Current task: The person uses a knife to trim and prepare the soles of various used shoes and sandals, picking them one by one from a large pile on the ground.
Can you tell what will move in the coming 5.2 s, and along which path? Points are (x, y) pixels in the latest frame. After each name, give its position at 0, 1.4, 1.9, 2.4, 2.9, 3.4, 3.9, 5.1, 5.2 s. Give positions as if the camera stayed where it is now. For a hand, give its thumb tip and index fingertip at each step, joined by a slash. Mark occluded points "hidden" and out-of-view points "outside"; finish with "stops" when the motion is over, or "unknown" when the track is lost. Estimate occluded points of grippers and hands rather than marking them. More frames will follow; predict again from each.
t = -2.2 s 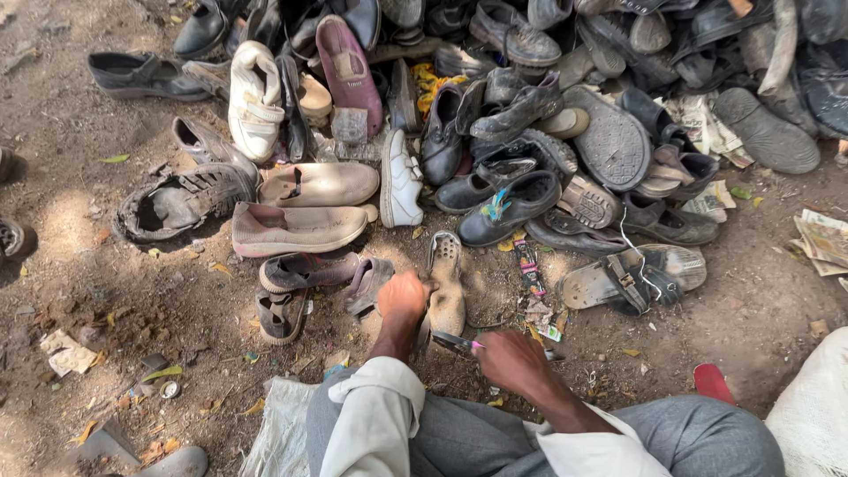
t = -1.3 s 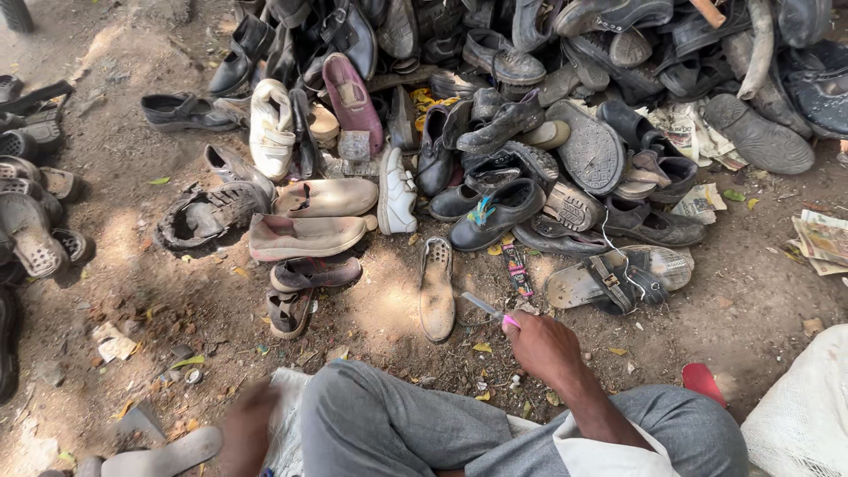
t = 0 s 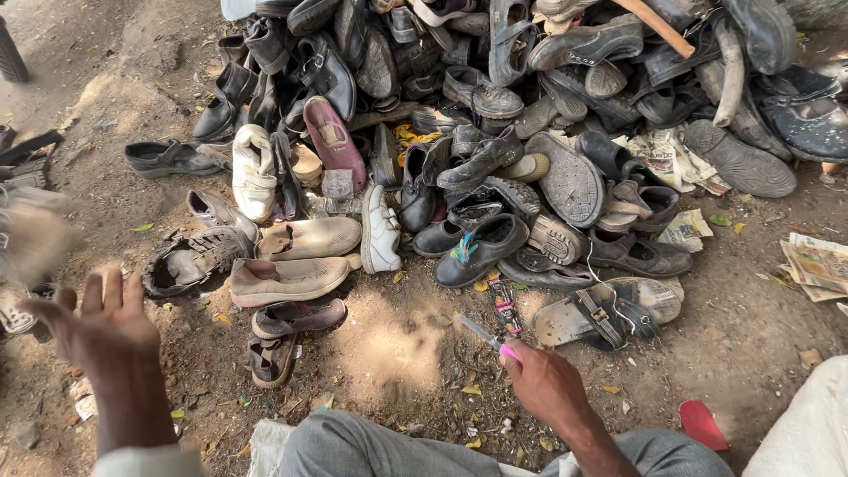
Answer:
knife with pink handle: (489, 339) (500, 330) (473, 342) (473, 341) (458, 332) (442, 320) (441, 321) (446, 340) (444, 334)
grey sandal with red-lined straps: hidden (420, 307) (418, 313) (417, 327) (417, 334) (414, 333) (416, 332) stops
left hand: (80, 308)/(107, 290) (423, 373)/(423, 363) (433, 303)/(406, 293) (438, 328)/(417, 303) (425, 311)/(423, 321) stops
right hand: (509, 361)/(510, 354) (514, 351)/(520, 351) (491, 361)/(496, 358) (486, 357)/(491, 356) (470, 346)/(475, 350) (449, 334)/(458, 327) (448, 337)/(456, 336) (451, 360)/(460, 360) (449, 361)/(457, 363)

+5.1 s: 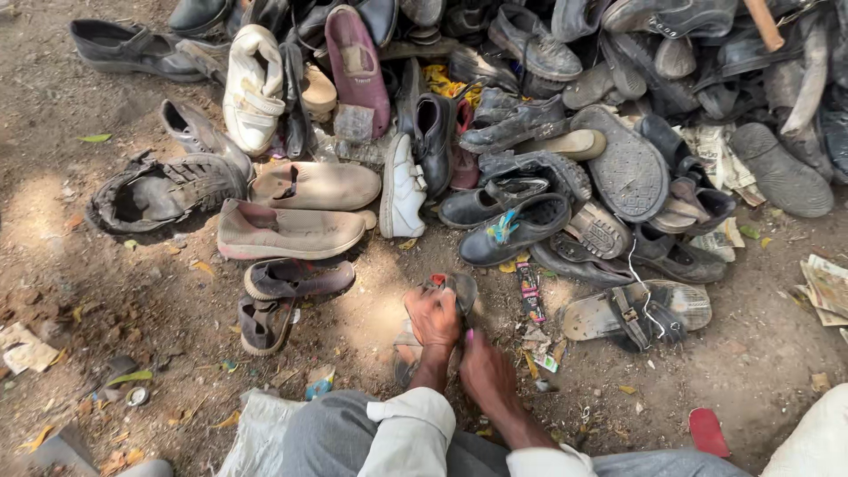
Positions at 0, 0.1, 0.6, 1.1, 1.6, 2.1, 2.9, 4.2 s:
knife with pink handle: (466, 322) (464, 315) (467, 343) (465, 343) (470, 344) (470, 347) (473, 364) (464, 357)
grey sandal with red-lined straps: (441, 318) (442, 315) (449, 318) (447, 313) (450, 308) (451, 314) (451, 314) (451, 304)
left hand: (451, 291)/(449, 298) (447, 288)/(447, 297) (434, 278)/(431, 279) (448, 337)/(444, 333) (453, 345)/(452, 330) (457, 338)/(446, 322) (457, 334)/(445, 310) (459, 323)/(446, 312)
right hand: (471, 343)/(478, 344) (469, 345)/(474, 346) (475, 367)/(481, 367) (474, 365)/(479, 364) (475, 355)/(477, 355) (475, 365)/(480, 366) (475, 380)/(479, 386) (469, 375)/(473, 388)

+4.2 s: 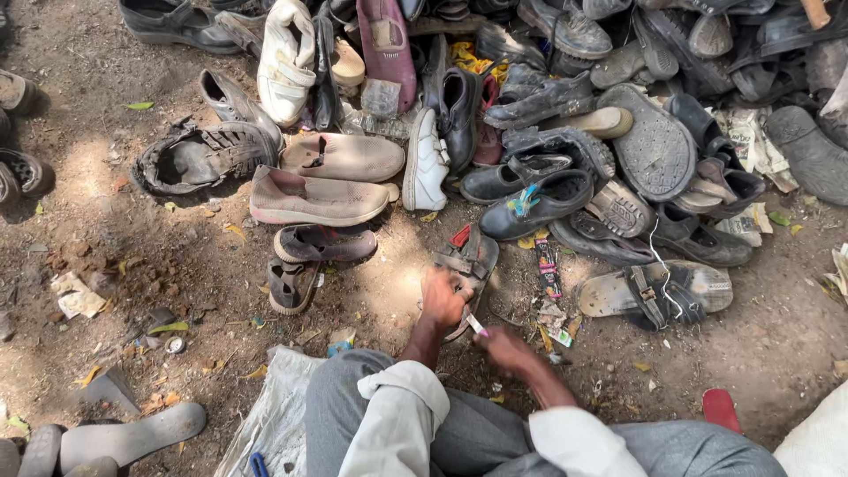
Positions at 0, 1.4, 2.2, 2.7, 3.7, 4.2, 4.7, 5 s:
knife with pink handle: (476, 325) (482, 322) (484, 314) (475, 277) (464, 257) (475, 284) (473, 302) (464, 273)
grey sandal with red-lined straps: (465, 274) (450, 298) (460, 292) (466, 289) (469, 283) (470, 288) (471, 288) (470, 281)
left hand: (471, 292)/(459, 282) (392, 281)/(389, 279) (448, 266)/(439, 242) (458, 252)/(441, 243) (452, 259)/(450, 256) (450, 257)/(449, 256) stops
right hand: (479, 341)/(483, 355) (489, 343)/(492, 347) (488, 336)/(490, 336) (482, 281)/(486, 286) (472, 280)/(475, 282) (478, 298)/(483, 297) (477, 307)/(482, 313) (470, 287)/(475, 285)

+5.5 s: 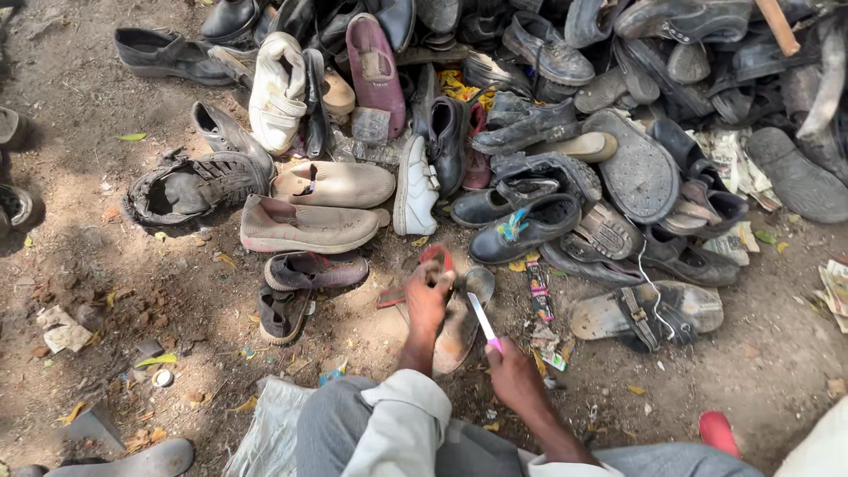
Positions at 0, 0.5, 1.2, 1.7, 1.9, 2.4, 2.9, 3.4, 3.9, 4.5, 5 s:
knife with pink handle: (484, 322) (480, 342) (477, 343) (462, 301) (464, 307) (465, 320) (463, 342) (466, 344) (465, 331) (462, 332) (465, 306)
grey sandal with red-lined straps: (458, 318) (476, 318) (474, 314) (474, 311) (476, 311) (476, 311) (475, 314) (478, 323) (478, 318) (483, 316) (490, 309)
left hand: (450, 277)/(440, 267) (445, 311)/(444, 304) (454, 306)/(451, 300) (463, 314)/(448, 303) (455, 307)/(447, 301) (452, 306)/(447, 297) (448, 310)/(447, 298) (439, 291)/(435, 292) (444, 321)/(443, 315) (448, 323)/(445, 311) (462, 317)/(453, 307)
right hand: (492, 349)/(494, 353) (488, 362)/(491, 365) (484, 360)/(486, 365) (470, 317)/(474, 324) (468, 331)/(473, 336) (467, 343)/(469, 348) (466, 348)/(473, 352) (469, 361)/(478, 364) (474, 356)/(477, 361) (467, 350)/(470, 354) (471, 327)/(475, 314)

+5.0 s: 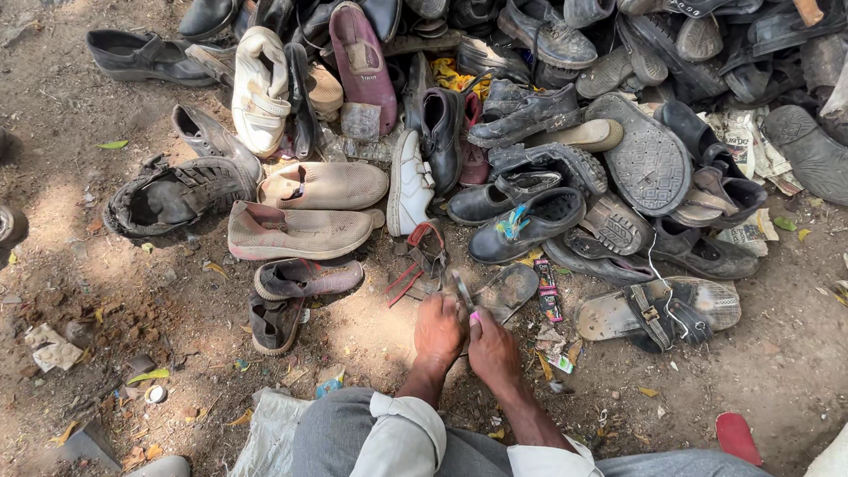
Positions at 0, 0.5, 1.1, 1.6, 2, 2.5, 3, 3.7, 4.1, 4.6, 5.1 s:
knife with pink handle: (468, 301) (464, 291) (466, 316) (465, 337) (464, 337) (463, 339) (459, 331) (458, 345) (459, 347) (458, 341) (460, 356)
left hand: (465, 311)/(455, 302) (463, 312)/(454, 300) (463, 308)/(456, 299) (460, 310)/(454, 300) (450, 313)/(449, 297) (462, 308)/(463, 303) (454, 298)/(455, 295) (447, 292)/(451, 289) stops
right hand: (475, 321)/(479, 308) (472, 316)/(476, 296) (474, 345)/(477, 323) (469, 348)/(474, 324) (473, 359)/(472, 334) (464, 342)/(465, 330) (462, 346)/(465, 327) (460, 368)/(466, 340) (462, 376)/(466, 351) (463, 372)/(468, 347) (466, 375)/(469, 361)

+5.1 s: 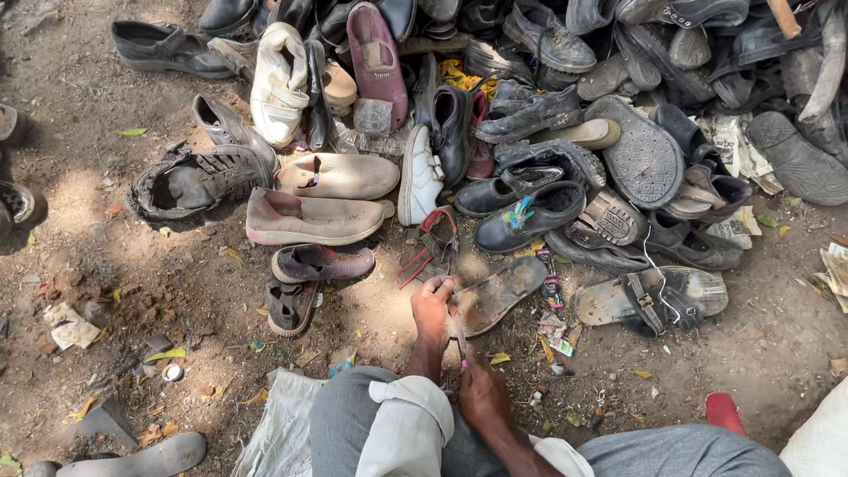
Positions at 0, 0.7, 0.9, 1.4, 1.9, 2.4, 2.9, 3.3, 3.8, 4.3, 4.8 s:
knife with pink handle: (461, 344) (510, 313) (556, 323) (528, 310) (507, 322) (497, 337) (481, 313) (480, 319) (483, 325) (481, 323) (476, 314)
grey sandal with red-lined straps: (496, 297) (491, 304) (492, 304) (466, 294) (493, 303) (505, 305) (511, 293) stops
left hand: (450, 281)/(452, 278) (430, 272)/(429, 270) (431, 283)/(423, 269) (416, 278)/(417, 270) (450, 306)/(441, 300) (465, 303)/(460, 296) stops
right hand: (467, 362)/(469, 349) (519, 347)/(521, 323) (566, 356)/(565, 330) (536, 335)/(535, 314) (518, 347)/(518, 325) (506, 356)/(505, 333) (488, 337)/(492, 317) (483, 342)/(487, 319) (487, 348)/(491, 323) (487, 343)/(488, 322) (484, 336)/(485, 315)

